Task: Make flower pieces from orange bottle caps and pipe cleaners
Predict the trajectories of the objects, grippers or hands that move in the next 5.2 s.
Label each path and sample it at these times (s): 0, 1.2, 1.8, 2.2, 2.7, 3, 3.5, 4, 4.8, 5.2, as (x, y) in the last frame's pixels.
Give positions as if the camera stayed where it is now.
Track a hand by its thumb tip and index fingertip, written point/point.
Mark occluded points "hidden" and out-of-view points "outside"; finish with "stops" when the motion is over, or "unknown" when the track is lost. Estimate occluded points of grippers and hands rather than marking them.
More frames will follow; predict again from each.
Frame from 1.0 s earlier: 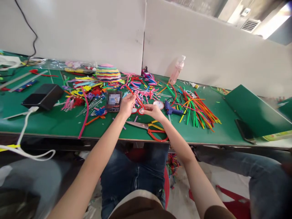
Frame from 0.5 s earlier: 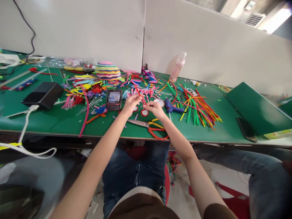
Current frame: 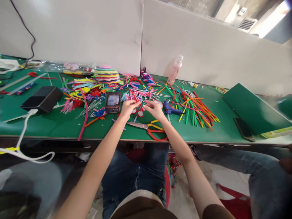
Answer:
red pipe cleaner loop around bottle cap: (141, 112) (142, 117) (141, 117) (139, 117) (139, 115) (140, 113) (134, 107) (129, 103) (142, 105) (140, 108)
scissors with red and yellow handles: (147, 127) (147, 127) (147, 127) (147, 127) (147, 127) (147, 127) (147, 125) (166, 108) (159, 112) (158, 114)
left hand: (142, 102)/(137, 107) (147, 106)/(146, 104) (147, 106)/(145, 106) (144, 105)/(144, 106) (146, 106)/(147, 109) (147, 107)/(146, 109) (136, 97)/(137, 98) (128, 92)/(129, 93) (140, 112)/(137, 106) (139, 113)/(136, 108)
right hand: (142, 106)/(143, 102) (146, 106)/(146, 105) (145, 105)/(147, 104) (145, 106)/(146, 104) (145, 104)/(147, 107) (147, 104)/(147, 107) (156, 129)/(153, 123) (166, 122)/(167, 107) (161, 123)/(161, 108) (159, 122)/(160, 111)

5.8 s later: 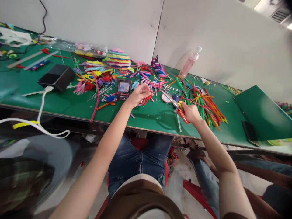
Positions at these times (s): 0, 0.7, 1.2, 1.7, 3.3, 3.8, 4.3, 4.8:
red pipe cleaner loop around bottle cap: (147, 98) (152, 91) (158, 88) (157, 92) (156, 86) (154, 85) (154, 84) (141, 74)
scissors with red and yellow handles: (177, 105) (154, 118) stops
left hand: (153, 93)/(148, 90) (143, 84)/(137, 85) (146, 91)/(143, 90) (114, 80)/(119, 75) (151, 88)/(157, 89) (151, 86)/(154, 90) (152, 84)/(152, 90) (139, 69)/(142, 76)
right hand: (175, 110)/(180, 108) (154, 102)/(158, 92) (160, 85)/(159, 88) (159, 90)/(159, 92) unknown

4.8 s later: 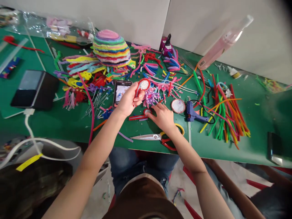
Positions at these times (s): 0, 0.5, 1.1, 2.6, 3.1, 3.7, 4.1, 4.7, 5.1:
red pipe cleaner loop around bottle cap: (143, 86) (159, 98) (157, 95) (131, 116) (150, 111) (151, 111) (150, 115) (151, 121) (151, 124)
red pipe cleaner loop around bottle cap: (146, 114) (146, 118) (170, 107) (167, 113) (167, 113) (166, 117) (159, 120) (163, 113) (159, 111)
left hand: (140, 79)/(145, 88) (158, 99)/(162, 101) (157, 100)/(161, 96) (133, 119)/(129, 113) (150, 111)/(151, 105) (153, 125)/(155, 115) (151, 129)/(154, 118) (155, 126)/(155, 112) (152, 123)/(153, 112)
right hand: (146, 113)/(151, 110) (152, 113)/(151, 113) (173, 96)/(172, 96) (150, 121)/(148, 122) (173, 99)/(174, 92) (164, 118)/(161, 111) (158, 121)/(153, 118) (162, 112)/(158, 109) (159, 116)/(158, 112)

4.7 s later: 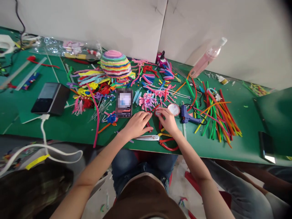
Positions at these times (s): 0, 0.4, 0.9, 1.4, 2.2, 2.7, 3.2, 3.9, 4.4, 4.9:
red pipe cleaner loop around bottle cap: (149, 123) (149, 126) (147, 126) (148, 123) (148, 120) (148, 110) stops
orange pipe cleaner: (216, 103) (216, 103) (216, 103) (216, 103) (216, 103) (216, 103) (216, 103) (216, 103) (217, 104) (226, 96)
left hand: (152, 128)/(152, 115) (150, 125)/(151, 115) (149, 125)/(152, 110) (148, 128)/(150, 119) (150, 118)/(152, 108) (154, 127)/(156, 115) (155, 127)/(157, 113) (156, 124)/(159, 112) (157, 124)/(160, 115) (158, 126)/(161, 116)
right hand: (158, 115)/(155, 113) (156, 119)/(155, 115) (161, 120)/(158, 117) (154, 127)/(153, 123) (155, 125)/(154, 123) (155, 125)/(155, 122) (155, 124)/(155, 120) (160, 122)/(156, 120) (206, 108)/(208, 115) (224, 97)/(222, 98)

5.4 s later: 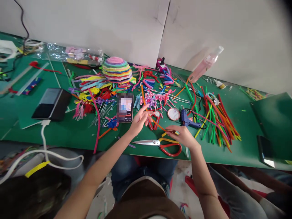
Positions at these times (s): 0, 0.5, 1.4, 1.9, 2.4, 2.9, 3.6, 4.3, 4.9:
orange pipe cleaner: (153, 121) (156, 121) (174, 122) (184, 130) (180, 121) (181, 119) (182, 119) (183, 122) (181, 122)
left hand: (147, 113)/(150, 105) (151, 113)/(151, 112) (139, 109)/(143, 110) (154, 129)/(156, 126) (120, 108)/(125, 103) (151, 118)/(150, 120) (156, 114)/(158, 115) (154, 121)/(156, 125) (155, 114)/(156, 115)
right hand: (168, 133)/(164, 130) (174, 138)/(171, 137) (199, 134)/(197, 132) (161, 125)/(156, 125) (156, 117)/(152, 117) (157, 118)/(154, 119) (161, 115)/(159, 115) (160, 119)/(159, 121) (159, 114)/(158, 115)

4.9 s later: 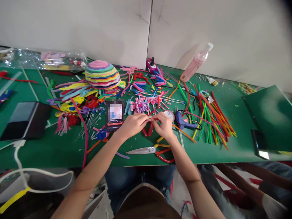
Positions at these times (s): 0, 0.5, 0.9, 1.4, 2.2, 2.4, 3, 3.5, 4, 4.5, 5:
orange pipe cleaner: (175, 127) (175, 127) (175, 127) (174, 122) (176, 122) (173, 121) (177, 125) (172, 121) (172, 124) (173, 126) (172, 123)
left hand: (148, 120)/(149, 121) (148, 121)/(150, 118) (148, 119)/(150, 119) (146, 125)/(146, 126) (149, 119)/(148, 120) (148, 125)/(147, 125) (150, 119)/(149, 121) (149, 126)/(148, 125) (148, 120)/(146, 121) (149, 118)/(146, 121) (146, 129)/(147, 127)
right hand: (152, 119)/(151, 120) (153, 119)/(151, 120) (153, 119)/(151, 120) (150, 123)/(148, 123) (154, 118)/(150, 117) (151, 121)/(147, 121) (153, 119)/(150, 119) (149, 123)/(147, 124) (150, 121)/(147, 119) (150, 121)/(147, 118) (147, 127)/(144, 125)

